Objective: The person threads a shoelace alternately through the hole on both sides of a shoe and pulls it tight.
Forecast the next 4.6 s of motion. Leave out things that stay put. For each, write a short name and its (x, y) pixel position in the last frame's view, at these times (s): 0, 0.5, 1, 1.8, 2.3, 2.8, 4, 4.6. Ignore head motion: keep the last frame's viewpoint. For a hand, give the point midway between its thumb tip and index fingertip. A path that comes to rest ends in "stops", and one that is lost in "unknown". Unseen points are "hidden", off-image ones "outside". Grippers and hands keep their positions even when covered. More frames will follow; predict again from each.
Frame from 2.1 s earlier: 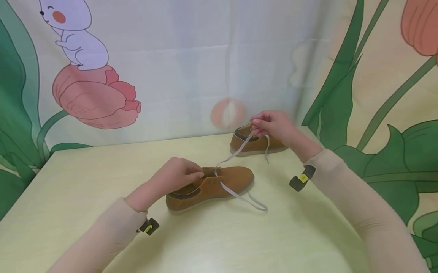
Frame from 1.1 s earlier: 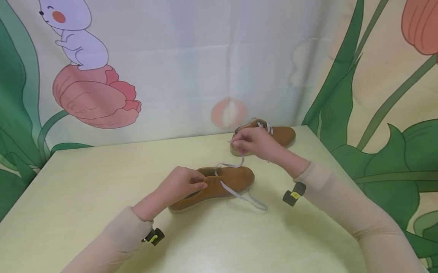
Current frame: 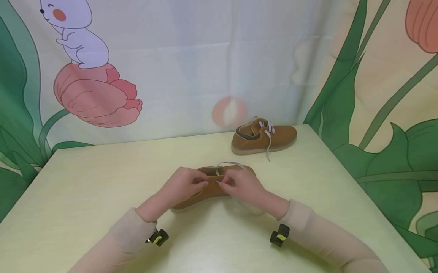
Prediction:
white shoelace: (222, 167) (224, 164) (226, 189) (220, 179) (220, 180) (221, 182) (224, 187) (224, 183)
left hand: (204, 179) (205, 180) (202, 184) (202, 186) (203, 185) (199, 182) (201, 165) (201, 166)
right hand: (218, 179) (213, 175) (211, 175) (190, 133) (174, 131) (192, 146) (253, 171) (243, 150)

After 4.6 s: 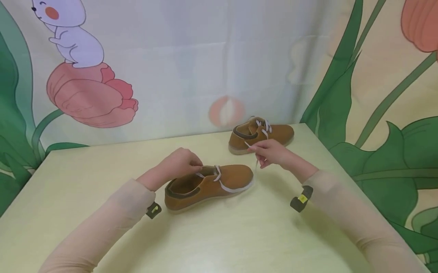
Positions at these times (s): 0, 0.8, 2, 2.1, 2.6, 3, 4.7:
white shoelace: (222, 183) (219, 177) (218, 180) (219, 179) (218, 174) (218, 171) (212, 174)
left hand: (198, 166) (198, 164) (197, 164) (198, 164) (197, 164) (197, 164) (182, 171)
right hand: (241, 149) (210, 157) (205, 164) (204, 164) (205, 150) (210, 123) (185, 204)

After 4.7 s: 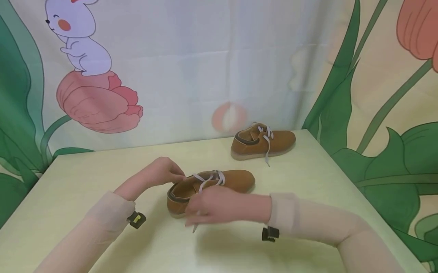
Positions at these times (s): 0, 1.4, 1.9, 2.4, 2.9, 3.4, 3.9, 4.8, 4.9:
white shoelace: (214, 177) (212, 177) (215, 176) (204, 183) (204, 183) (211, 178) stops
left hand: (185, 175) (186, 174) (194, 170) (199, 169) (197, 170) (193, 173) (196, 172) (191, 170) (187, 176)
right hand: (187, 208) (197, 137) (213, 153) (210, 169) (205, 166) (201, 165) (203, 146) (209, 131) (203, 141)

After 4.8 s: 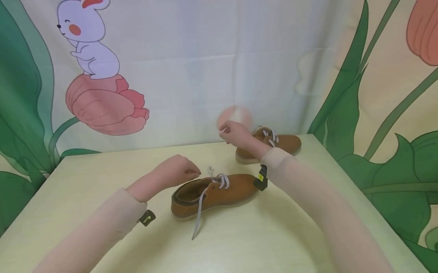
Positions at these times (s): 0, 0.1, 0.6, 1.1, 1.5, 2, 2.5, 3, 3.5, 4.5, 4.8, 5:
left hand: (196, 173) (192, 179) (182, 190) (182, 189) (196, 188) (206, 183) (205, 182) (204, 184) (203, 184) (203, 183) (200, 189) (189, 195)
right hand: (214, 134) (208, 144) (197, 213) (192, 212) (207, 154) (212, 165) (209, 176) (210, 181) (205, 178) (230, 199) (236, 230) (239, 228)

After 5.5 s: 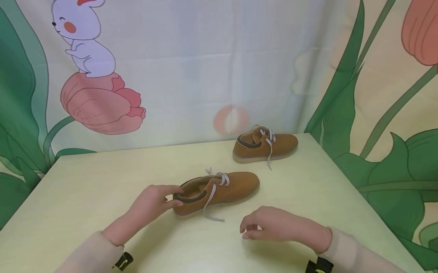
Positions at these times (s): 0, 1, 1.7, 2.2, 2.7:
brown leather shoe: (216, 192) (250, 174) (263, 169) (270, 167) (272, 166)
left hand: (183, 192) (219, 175) (233, 169) (239, 165) (241, 161)
right hand: (236, 224) (245, 197) (255, 189) (255, 187) (249, 185)

